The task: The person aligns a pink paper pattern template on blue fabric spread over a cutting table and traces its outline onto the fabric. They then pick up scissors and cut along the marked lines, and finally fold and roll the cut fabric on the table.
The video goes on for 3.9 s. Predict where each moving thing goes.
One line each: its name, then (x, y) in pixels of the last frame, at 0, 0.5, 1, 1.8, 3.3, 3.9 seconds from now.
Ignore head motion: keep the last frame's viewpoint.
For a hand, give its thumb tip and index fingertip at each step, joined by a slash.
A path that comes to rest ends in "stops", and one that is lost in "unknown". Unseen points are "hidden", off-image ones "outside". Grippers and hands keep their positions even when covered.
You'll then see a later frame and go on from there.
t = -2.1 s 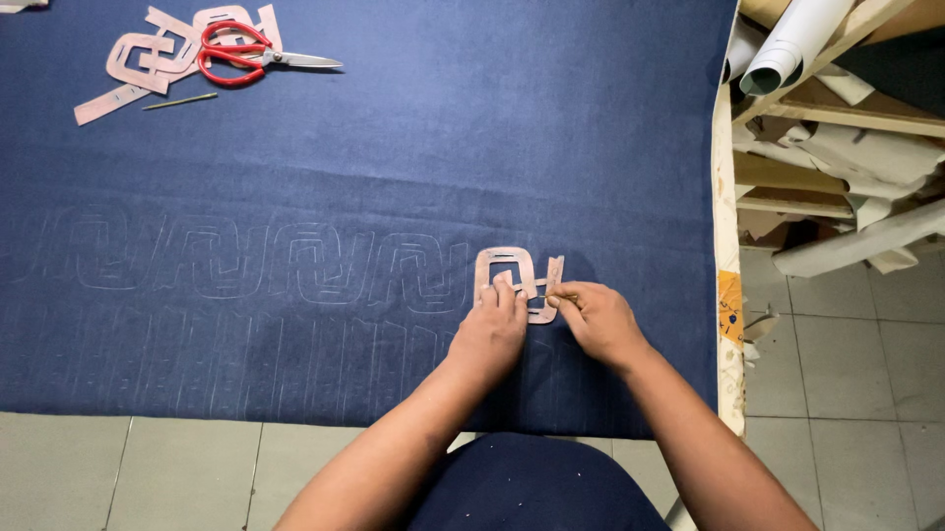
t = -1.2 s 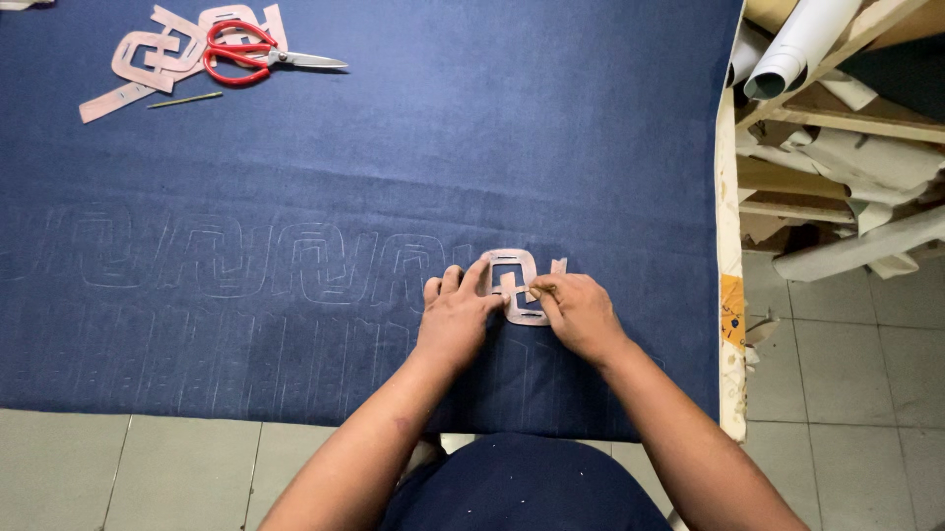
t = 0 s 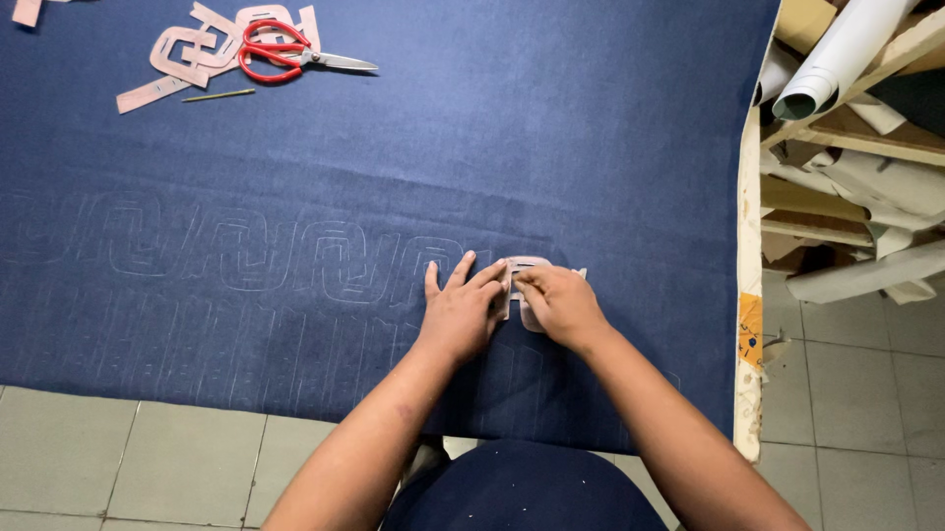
thin gold marking pen: (527, 280) (534, 311) (531, 318) (537, 285) (572, 318) (585, 282)
left hand: (499, 311)/(501, 288) (495, 306)/(502, 287) (497, 306)/(501, 291) (503, 311)/(501, 282) (523, 321)/(533, 289) (520, 308)/(536, 286)
right hand: (522, 283)/(516, 277) (530, 317)/(521, 310) (523, 326)/(520, 320) (532, 290)/(528, 284) (564, 323)/(561, 318) (577, 284)/(575, 281)

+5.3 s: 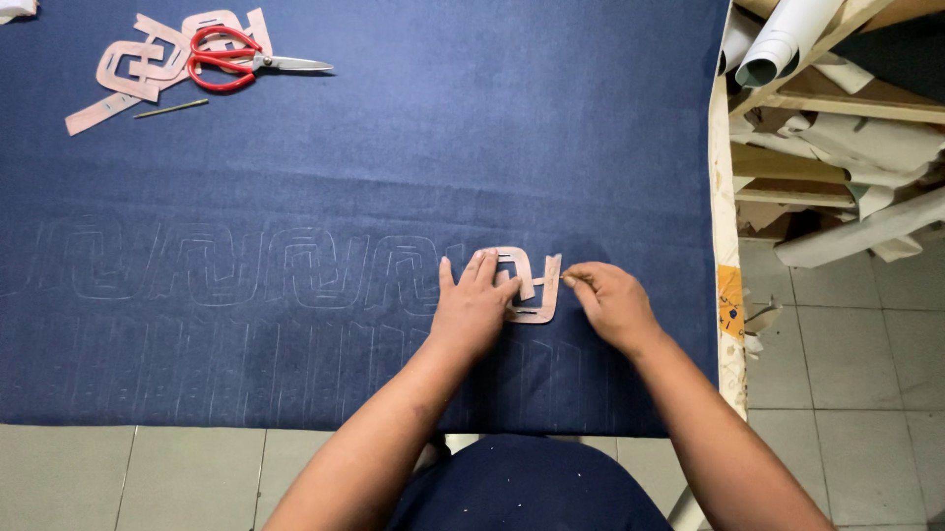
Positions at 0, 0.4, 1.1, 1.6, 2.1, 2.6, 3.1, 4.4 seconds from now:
thin gold marking pen: (577, 277) (561, 305) (568, 307) (569, 316) (509, 290) (575, 310) (534, 313) (500, 247)
left hand: (504, 302)/(517, 277) (506, 309)/(513, 281) (506, 313)/(499, 283) (485, 298)/(500, 280) (482, 296)/(490, 280) (482, 300)/(499, 291) (485, 301)/(500, 288) (484, 304)/(483, 258)
right hand: (571, 279)/(569, 272) (556, 311)/(552, 305) (560, 314)/(558, 308) (559, 320)/(554, 314) (515, 295)/(508, 287) (570, 311)/(568, 306) (531, 319)/(527, 311) (500, 259)/(498, 239)

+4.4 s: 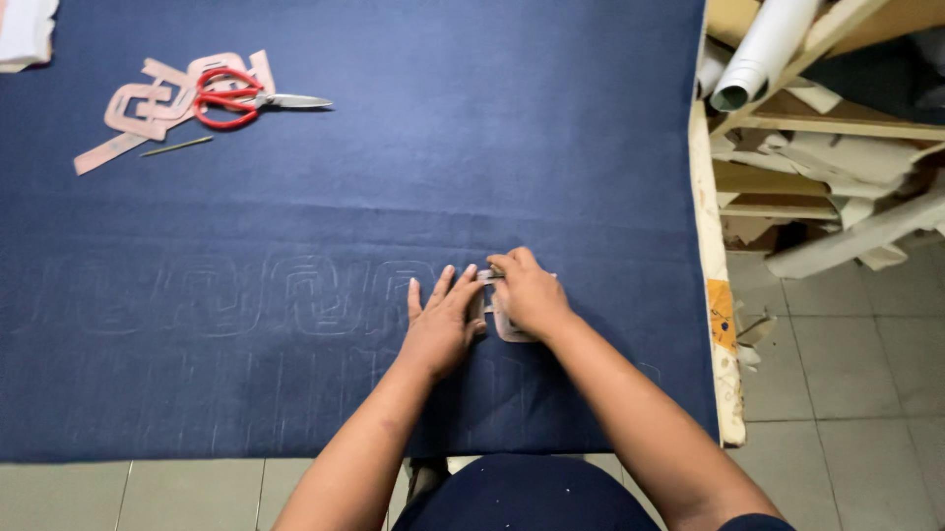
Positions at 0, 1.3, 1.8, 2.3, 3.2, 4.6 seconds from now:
pink interlocking-loop paper template: (511, 304) (587, 313) stops
thin gold marking pen: (496, 268) (632, 328) (631, 338) (632, 341) hidden (572, 279)
left hand: (483, 325)/(480, 280) (543, 344)/(542, 320) (538, 343)/(540, 319) (539, 345)/(540, 321) (579, 353)/(578, 320) (578, 355)/(582, 327)
right hand: (497, 280)/(494, 260) (613, 331)/(622, 321) (615, 336)/(622, 320) (615, 339)/(622, 321) (603, 298)/(598, 293) (568, 278)/(564, 278)

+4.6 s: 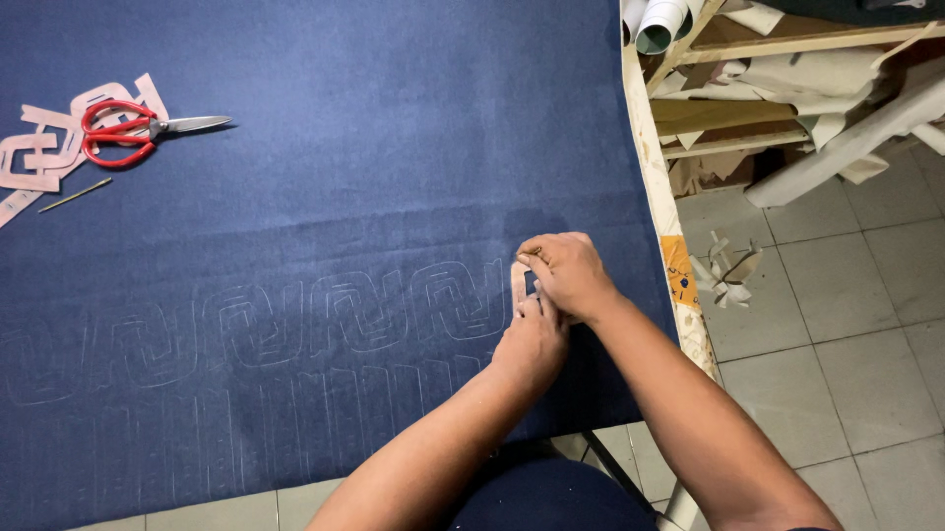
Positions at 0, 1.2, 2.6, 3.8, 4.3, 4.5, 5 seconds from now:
thin gold marking pen: (532, 255) (602, 283) (581, 280) (555, 297) (551, 326) (543, 325) (548, 303)
left hand: (553, 329)/(553, 300) (536, 319)/(540, 304) (520, 315)/(517, 290) stops
right hand: (527, 255)/(523, 255) (593, 283)/(590, 277) (572, 281)/(569, 276) (545, 300)/(539, 293) (545, 330)/(537, 324) (536, 329)/(529, 322) (546, 311)/(541, 307)

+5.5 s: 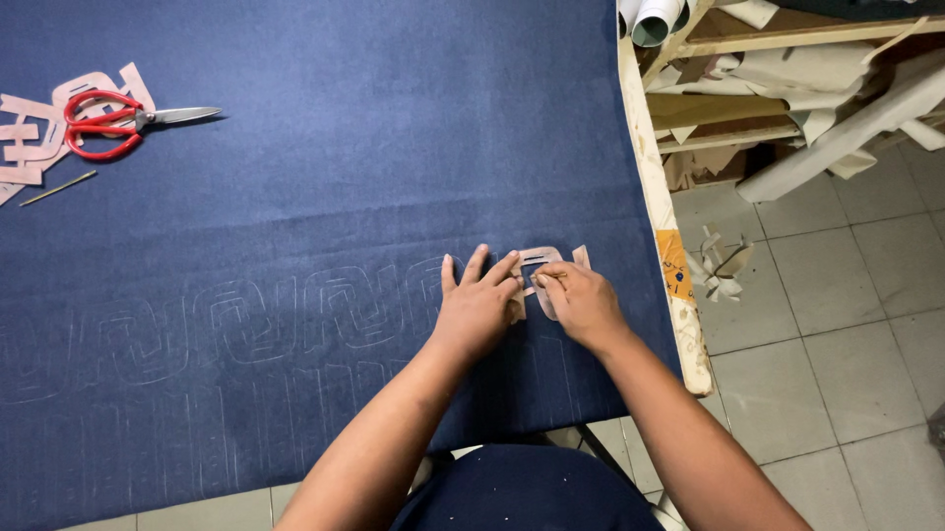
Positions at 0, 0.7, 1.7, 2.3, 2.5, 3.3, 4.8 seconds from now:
thin gold marking pen: (548, 276) (565, 280) (594, 274) (586, 255) (591, 250) (603, 281) (593, 315)
left hand: (510, 305)/(517, 284) (527, 313)/(536, 295) (544, 309)/(555, 285) (539, 304)/(554, 284) (538, 306)/(555, 285) (544, 308)/(550, 283) (515, 305)/(537, 285)
right hand: (545, 276)/(541, 271) (559, 280)/(555, 273) (588, 277)/(586, 272) (581, 255)/(579, 251) (582, 246)/(580, 243) (598, 284)/(595, 279) (586, 315)/(583, 311)

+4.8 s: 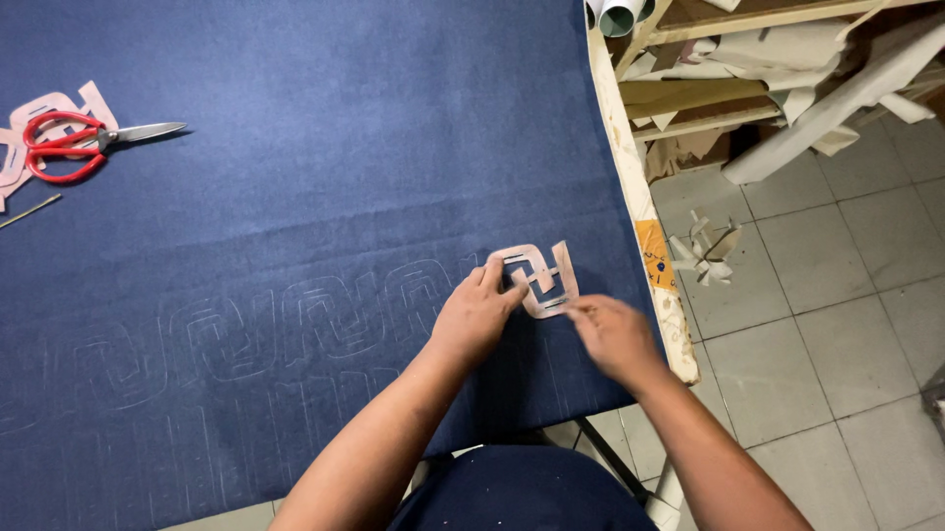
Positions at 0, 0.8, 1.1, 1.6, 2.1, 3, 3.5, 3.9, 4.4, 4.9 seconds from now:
pink interlocking-loop paper template: (533, 282) (533, 282) (533, 282) (533, 283) (531, 282) (524, 281) (520, 261) (331, 312) (196, 330) outside
thin gold marking pen: (580, 308) (570, 304) (590, 296) (555, 253) (555, 251) (544, 231) (539, 221) hidden hidden hidden
left hand: (502, 304)/(523, 282) (500, 306)/(522, 281) (501, 305)/(524, 282) (508, 311)/(523, 288) (504, 311)/(521, 288) (446, 361)/(439, 327) (371, 382)/(358, 352) (248, 502)/(228, 477) outside outside
right hand: (573, 310)/(570, 305) (561, 307)/(559, 303) (576, 297)/(575, 293) (547, 249)/(541, 248) (541, 250)/(538, 249) (520, 283)/(520, 238) (507, 240)/(519, 233) (333, 297)/(342, 295) (189, 314)/(202, 288) (2, 256)/(20, 255)

